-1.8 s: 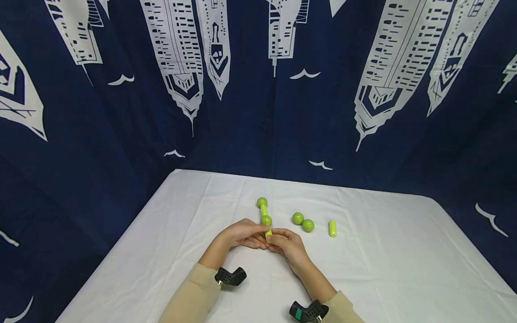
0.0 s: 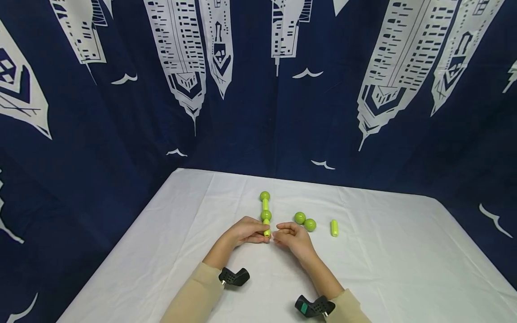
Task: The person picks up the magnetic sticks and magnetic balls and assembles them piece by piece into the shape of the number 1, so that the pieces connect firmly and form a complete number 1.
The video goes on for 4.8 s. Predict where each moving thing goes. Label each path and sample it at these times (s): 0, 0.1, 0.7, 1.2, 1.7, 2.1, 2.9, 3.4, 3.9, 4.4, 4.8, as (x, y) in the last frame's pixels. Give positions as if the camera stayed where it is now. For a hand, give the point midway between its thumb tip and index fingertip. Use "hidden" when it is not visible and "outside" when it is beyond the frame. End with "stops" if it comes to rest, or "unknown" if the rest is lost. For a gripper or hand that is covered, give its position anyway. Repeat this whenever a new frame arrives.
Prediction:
green magnetic ball: (300, 218) (300, 218) (300, 218) (300, 218) (299, 217) (300, 217) (305, 210) (305, 213) (297, 224) (285, 235) (279, 241)
right hand: (282, 230) (285, 227) (306, 212) (304, 214) (305, 217) (306, 218) (311, 211) (310, 214) (301, 224) (289, 236) (282, 242)

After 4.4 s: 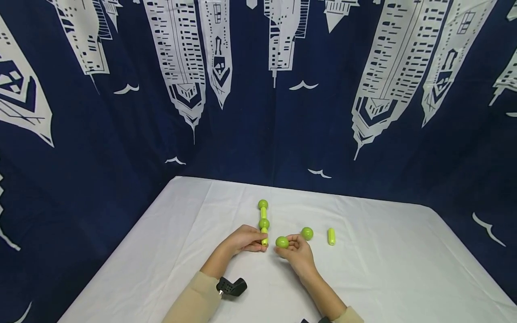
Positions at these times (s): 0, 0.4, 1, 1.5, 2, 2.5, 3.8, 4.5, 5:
green magnetic ball: (282, 242) (275, 248) (273, 251) (273, 251) (273, 252) (271, 252) (267, 251) stops
right hand: (286, 244) (279, 250) (276, 253) (276, 254) (276, 254) (275, 255) (271, 253) stops

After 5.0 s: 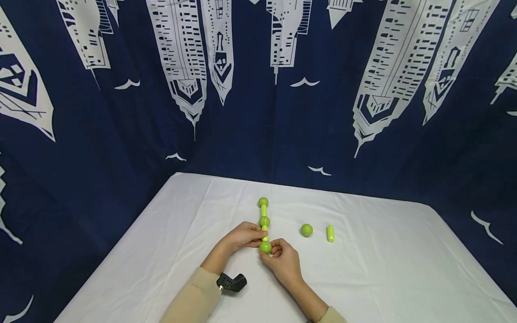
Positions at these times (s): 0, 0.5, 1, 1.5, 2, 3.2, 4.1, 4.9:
green magnetic ball: (265, 247) (265, 247) (268, 243) (271, 242) (271, 241) stops
right hand: (270, 251) (270, 250) (273, 246) (275, 244) (276, 243) (300, 226) (325, 221) (334, 228)

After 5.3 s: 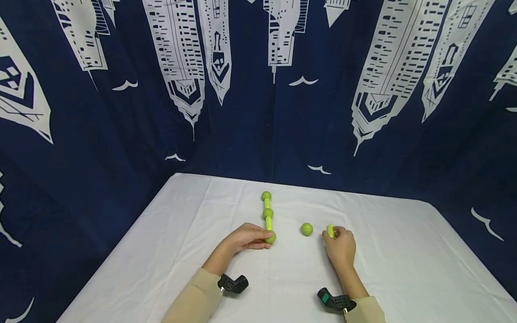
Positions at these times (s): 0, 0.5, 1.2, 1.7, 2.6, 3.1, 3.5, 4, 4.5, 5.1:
lime magnetic stick: (330, 231) (331, 231) (332, 231) (329, 224) (312, 220) (293, 229) (285, 239) (276, 250) (272, 252) (271, 251)
right hand: (336, 231) (338, 232) (340, 232) (337, 226) (319, 222) (299, 231) (292, 243) (283, 253) (277, 256) (276, 255)

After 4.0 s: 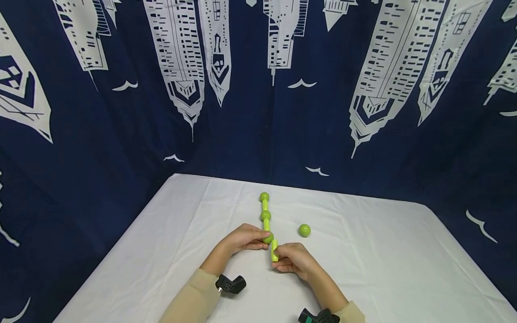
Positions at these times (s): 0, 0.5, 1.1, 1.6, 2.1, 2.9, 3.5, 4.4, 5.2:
left hand: (275, 237) (275, 237) (275, 237) (275, 237) (275, 237) (275, 241) (278, 249) (276, 243) (275, 243)
right hand: (281, 254) (275, 257) (274, 255) (274, 256) (273, 258) (273, 256) (274, 253) (283, 245) (314, 227)

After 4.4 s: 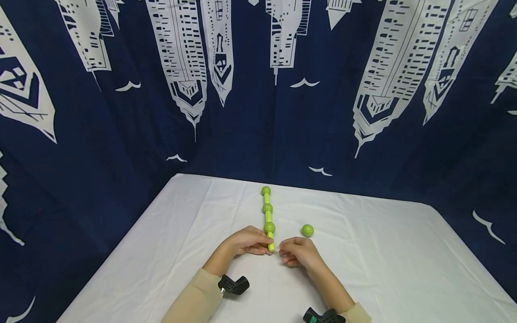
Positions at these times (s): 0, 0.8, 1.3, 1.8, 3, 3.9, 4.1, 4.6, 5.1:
green magnetic ball: (308, 231) (308, 231) (308, 231) (308, 231) (307, 230) (285, 243) (282, 247) (274, 255) (271, 256)
right hand: (286, 245) (317, 227) (315, 230) (313, 231) (313, 230) (289, 243) (286, 248) (277, 257) (274, 258)

